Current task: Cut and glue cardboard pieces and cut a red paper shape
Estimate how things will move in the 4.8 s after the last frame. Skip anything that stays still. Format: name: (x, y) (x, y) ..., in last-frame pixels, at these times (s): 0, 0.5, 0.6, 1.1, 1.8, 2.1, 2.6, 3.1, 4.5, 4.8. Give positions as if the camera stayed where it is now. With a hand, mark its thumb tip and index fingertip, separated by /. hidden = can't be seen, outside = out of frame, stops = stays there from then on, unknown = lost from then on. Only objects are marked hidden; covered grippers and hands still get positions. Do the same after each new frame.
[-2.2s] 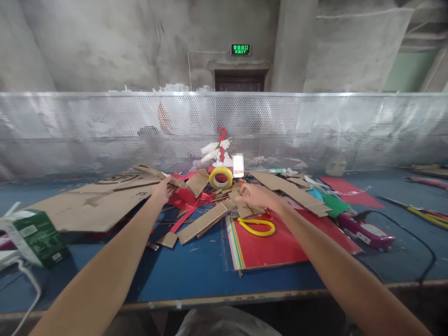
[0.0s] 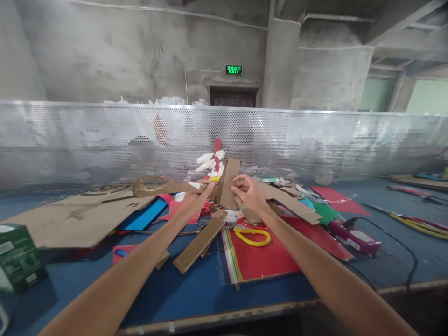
cardboard cutout with looped handle and folded end: (186, 188) (186, 188) (186, 187) (186, 186) (186, 186) (184, 184) (175, 179) (176, 179) (169, 177) (169, 178)
long folded cardboard strip: (199, 245) (199, 245) (199, 245) (199, 245) (199, 245) (199, 245) (199, 245) (199, 245) (199, 245) (196, 253)
short cardboard strip: (250, 214) (250, 214) (250, 214) (250, 214) (250, 214) (250, 214) (239, 206) (231, 201) (219, 213) (210, 238)
left hand: (214, 183)/(214, 187) (213, 184)/(213, 186) (214, 185)/(213, 186) (212, 184)/(214, 187) (213, 184)/(215, 187) (208, 181)/(209, 184) (193, 174)/(195, 177) (194, 174)/(195, 178) (187, 173)/(188, 176) (188, 173)/(188, 176)
right hand: (232, 188)/(234, 183) (233, 189)/(234, 183) (233, 189)/(235, 184) (232, 188)/(235, 184) (232, 189)/(234, 184) (235, 187)/(236, 182) (238, 199)/(235, 198) (239, 204)/(235, 203) (226, 211)/(224, 208) (215, 221)/(213, 218)

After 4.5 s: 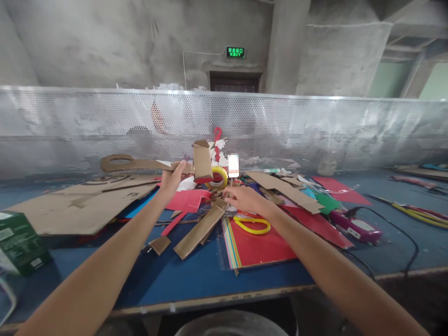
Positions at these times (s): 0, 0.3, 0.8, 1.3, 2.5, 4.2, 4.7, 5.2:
cardboard cutout with looped handle and folded end: (167, 166) (166, 167) (168, 166) (171, 166) (173, 167) (186, 174) stops
blue hot glue gun: hidden (250, 190) (250, 190) (250, 184) (250, 175) (253, 161) stops
long folded cardboard strip: (199, 231) (194, 241) (187, 246) stops
short cardboard strip: (218, 203) (209, 226) (205, 228) stops
left hand: (185, 162)/(187, 165) (186, 162)/(186, 166) (187, 163)/(188, 167) (191, 164)/(192, 168) (194, 166)/(194, 170) (208, 176)/(208, 179) stops
right hand: (226, 200)/(224, 197) (214, 210)/(212, 207) (203, 231)/(196, 218) (251, 189)/(252, 186) (251, 178)/(251, 173) (248, 163)/(248, 172) (249, 162)/(248, 171) (246, 166)/(245, 170)

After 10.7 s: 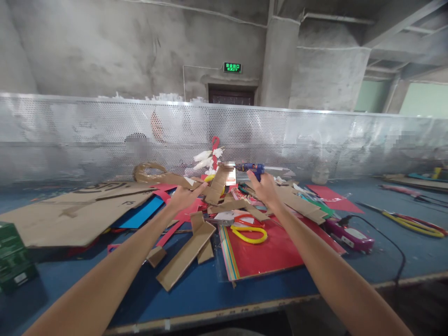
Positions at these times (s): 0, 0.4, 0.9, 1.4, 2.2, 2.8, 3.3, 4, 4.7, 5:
cardboard cutout with looped handle and folded end: (183, 181) (181, 181) (184, 182) (186, 183) (184, 182) (186, 182) (184, 181) (175, 176) stops
blue hot glue gun: (255, 169) (256, 169) (254, 169) (253, 169) (254, 168) (252, 169) (253, 169) (234, 187) stops
left hand: (205, 184)/(205, 188) (204, 182)/(204, 185) (207, 184)/(206, 188) (208, 186)/(209, 189) (208, 184)/(207, 188) (208, 187)/(208, 189) (206, 184)/(207, 187) (197, 177)/(198, 180) stops
right hand: (248, 171)/(247, 177) (249, 171)/(248, 177) (248, 171)/(248, 180) (246, 172)/(245, 175) (248, 171)/(249, 181) (246, 172)/(246, 177) (247, 172)/(246, 176) (229, 191)/(236, 199) (226, 194)/(235, 202) (229, 193)/(231, 196)

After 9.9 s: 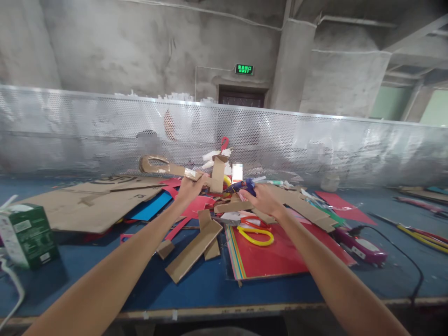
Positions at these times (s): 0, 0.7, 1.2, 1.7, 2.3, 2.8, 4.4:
cardboard cutout with looped handle and folded end: (186, 173) (192, 179) (194, 180) (193, 180) (192, 178) (190, 176) (197, 179)
blue hot glue gun: (246, 187) (263, 172) (264, 171) (265, 171) (266, 170) stops
left hand: (206, 175)/(206, 178) (214, 180)/(213, 184) (217, 184)/(217, 187) (216, 183)/(216, 186) (215, 181)/(214, 184) (213, 180)/(213, 182) (217, 185)/(216, 187)
right hand: (240, 190)/(246, 196) (255, 175)/(254, 179) (257, 172)/(256, 177) (257, 172)/(257, 179) (259, 171)/(259, 179) (258, 172)/(257, 178) (262, 171)/(264, 185)

